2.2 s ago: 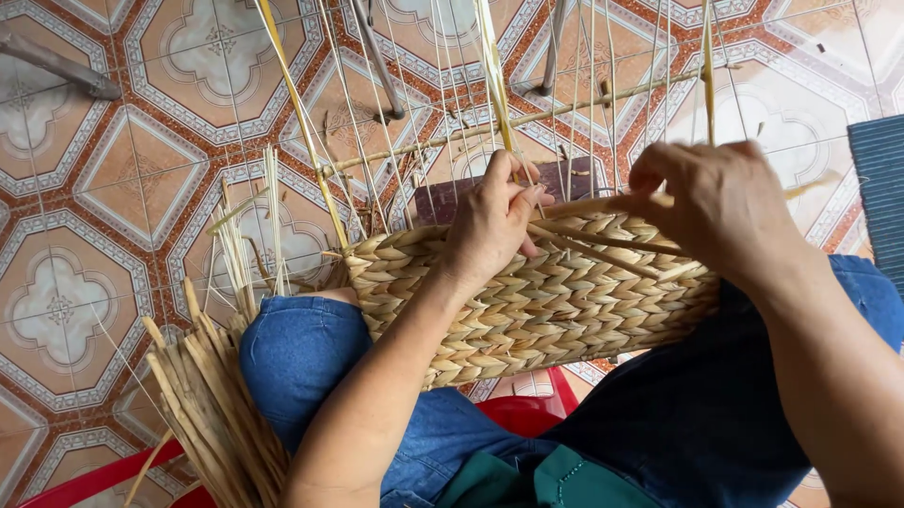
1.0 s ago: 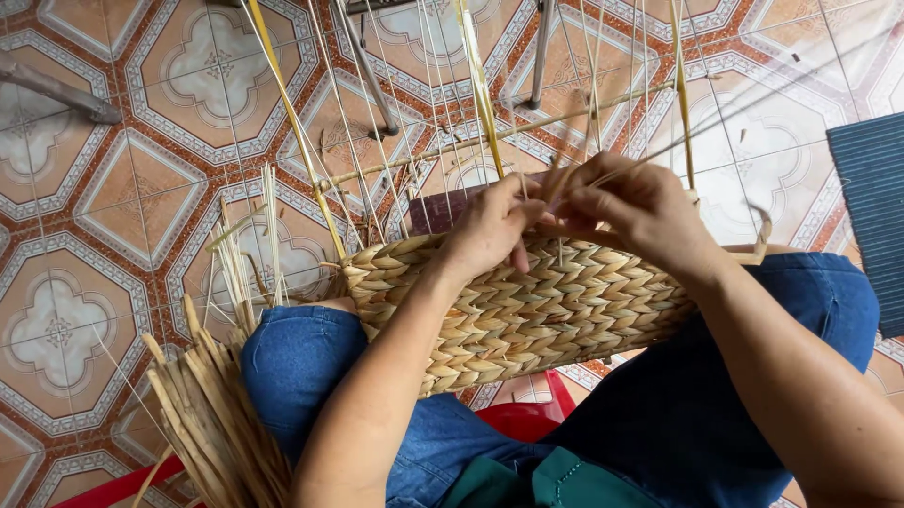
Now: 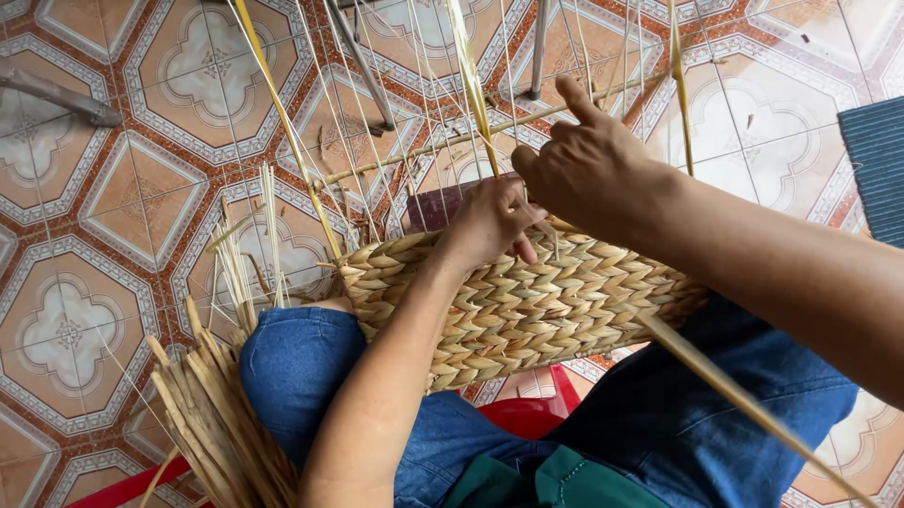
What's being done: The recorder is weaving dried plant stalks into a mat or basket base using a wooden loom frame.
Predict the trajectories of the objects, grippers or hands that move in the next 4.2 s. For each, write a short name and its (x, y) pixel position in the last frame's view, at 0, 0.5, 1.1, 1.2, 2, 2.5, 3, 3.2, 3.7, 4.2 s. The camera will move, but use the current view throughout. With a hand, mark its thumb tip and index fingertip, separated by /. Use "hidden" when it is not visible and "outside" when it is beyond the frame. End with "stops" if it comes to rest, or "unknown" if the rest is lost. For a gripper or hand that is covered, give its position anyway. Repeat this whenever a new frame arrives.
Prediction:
thin dried plant stalk: (734, 395) (794, 184) (593, 202) (782, 115) (643, 238) (654, 241) (808, 235) (802, 176) (716, 129) (793, 146)
left hand: (547, 207)/(548, 201) (553, 206)/(561, 200) (534, 171)/(523, 155) (548, 190)/(540, 177) (554, 190)/(557, 189) (560, 185)/(568, 191) (554, 182)/(551, 154) (563, 177)/(565, 172) (574, 188)/(566, 180) (583, 187)/(585, 191)
right hand: (541, 180)/(536, 158) (616, 206)/(609, 187) (595, 226)/(586, 206) (595, 199)/(588, 185) (633, 126)/(606, 149) (626, 193)/(648, 181) (617, 235)/(640, 199) (626, 214)/(638, 196) (596, 192)/(609, 174) (622, 170)/(613, 169)

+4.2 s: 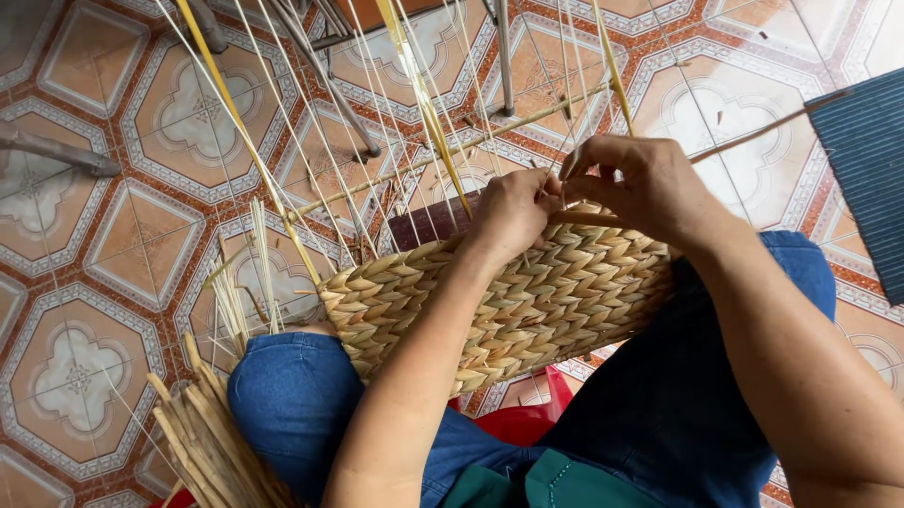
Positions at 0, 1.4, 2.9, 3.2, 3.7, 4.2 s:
long dried plant stalk: hidden hidden hidden (819, 399) (733, 206) (575, 211)
thin dried plant stalk: (734, 143) hidden (680, 203) (738, 188) (711, 178) (710, 160)
left hand: (550, 197)/(553, 200) (229, 411)/(216, 421) (550, 197)/(540, 188) (541, 202)/(536, 196) (541, 231)/(539, 224) (550, 192)/(544, 182)
right hand: (577, 180)/(570, 179) (557, 147)/(555, 146) unknown

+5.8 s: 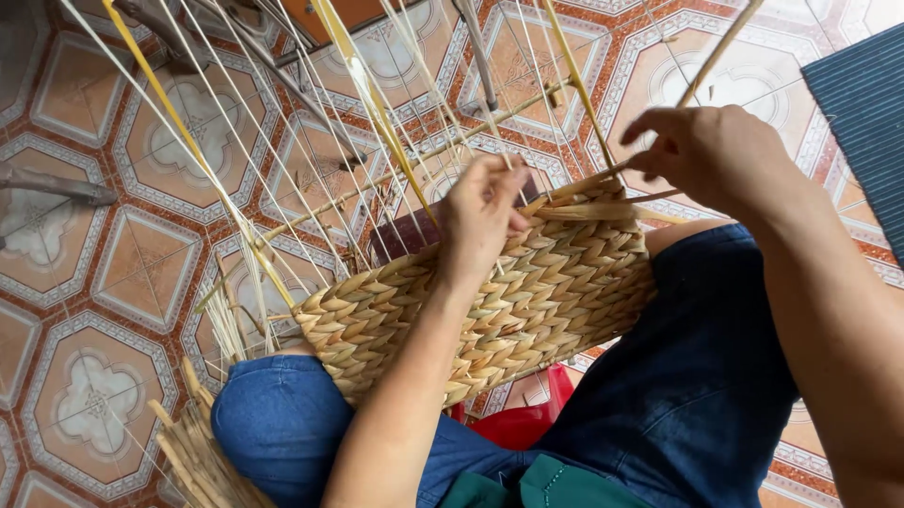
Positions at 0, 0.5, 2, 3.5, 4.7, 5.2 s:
long dried plant stalk: (699, 82) (693, 100) (848, 222) (595, 66) (600, 181) (667, 179)
thin dried plant stalk: (643, 198) hidden (611, 197) (655, 181) hidden hidden
left hand: (527, 179)/(532, 175) (543, 187)/(548, 166) (564, 179)/(572, 171) (567, 167)/(568, 163) (585, 146)/(575, 141) (608, 166)/(598, 172)
right hand: (638, 174)/(644, 169) (580, 199)/(576, 177) (596, 155)/(594, 138) (605, 125)/(601, 136) (627, 205)/(634, 169) (667, 121)/(665, 107)

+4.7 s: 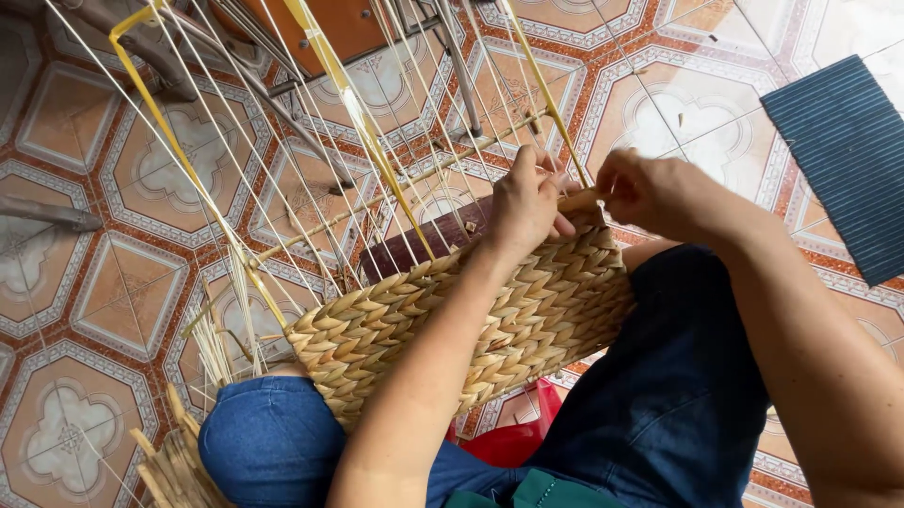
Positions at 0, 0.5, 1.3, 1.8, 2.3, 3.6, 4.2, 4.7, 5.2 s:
long dried plant stalk: (579, 202) (642, 199) (785, 208) (796, 207) (705, 193) (596, 27) (695, 61) (713, 67) (549, 275)
left hand: (562, 170)/(553, 166) (584, 189)/(575, 195) (567, 177)/(570, 173) (575, 178)/(562, 175) (556, 168)/(544, 154) (582, 143)/(573, 153) (539, 175)/(535, 147) (569, 184)/(547, 175) (547, 237)/(553, 215)
right hand: (604, 226)/(609, 191) (635, 148)/(633, 135) (575, 166)/(557, 144) (599, 138)/(594, 143) (683, 93)/(671, 103) (595, 178)/(589, 177) (578, 187)/(561, 176) (589, 174)/(582, 159) (566, 183)/(552, 167)

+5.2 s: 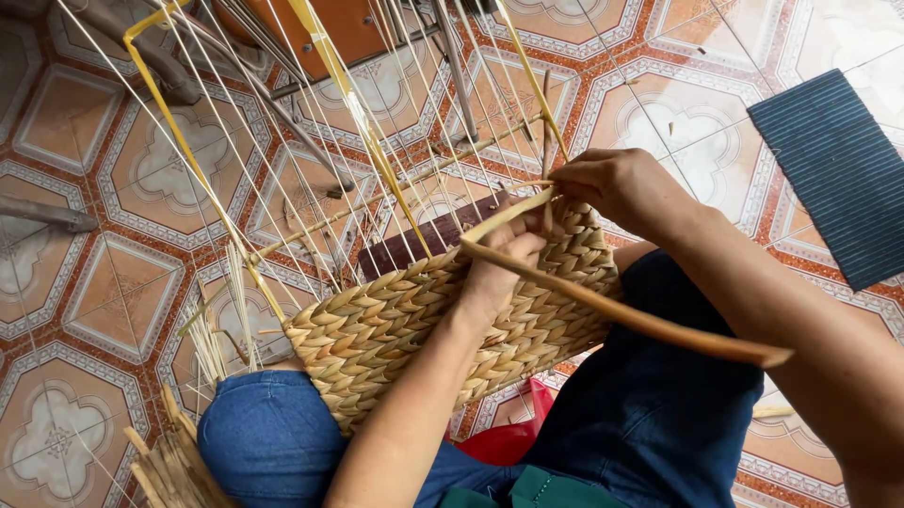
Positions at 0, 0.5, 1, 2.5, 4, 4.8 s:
long dried plant stalk: (544, 279) (608, 98) (488, 89) (385, 244) (500, 276) (506, 276)
left hand: (544, 242)/(550, 220) (524, 277)/(535, 283) (537, 195)/(543, 183) (535, 251)/(533, 238) (430, 307)/(426, 309) (175, 401)/(179, 387)
right hand: (563, 190)/(550, 174) (555, 178)/(555, 175) (561, 181)/(563, 180) (579, 176)/(571, 167) (546, 201)/(550, 190) (564, 180)/(565, 182)

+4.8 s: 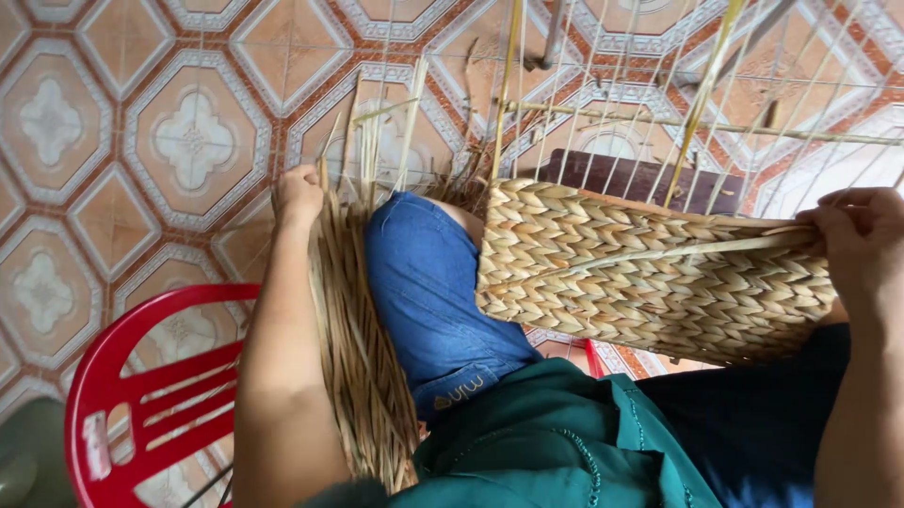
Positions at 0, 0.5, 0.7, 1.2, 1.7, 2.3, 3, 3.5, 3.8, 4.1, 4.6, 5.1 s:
long dried plant stalk: (650, 255) (657, 257) (642, 250) (680, 250) (568, 241) (554, 232) (560, 236) (529, 251) (525, 263) (525, 250) (654, 91) (770, 50)
tapered dried plant stalk: hidden (330, 257) (258, 217) (595, 219) outside outside (707, 52) (651, 87) (605, 168) (588, 167) (576, 162) (560, 246)
left hand: (310, 175)/(318, 166) (306, 165)/(306, 171) (209, 136)/(192, 123) (772, 224)/(812, 210) (800, 239)/(795, 232) (768, 245)/(786, 223) (810, 206)/(789, 197) (796, 223)/(804, 207) (720, 225)/(726, 211) (714, 219)/(737, 208) (779, 205)/(753, 196) (809, 209)/(797, 215)
right hand: (831, 211)/(829, 213) (831, 211)/(826, 210) (822, 194)/(831, 196) (832, 213)/(839, 213) (840, 269)/(846, 262) (828, 203)/(829, 209) (790, 214)/(797, 212) (790, 213)/(782, 214) (788, 207)/(793, 205) (823, 212)/(822, 201) (764, 213)/(772, 200) (761, 205)/(750, 210)

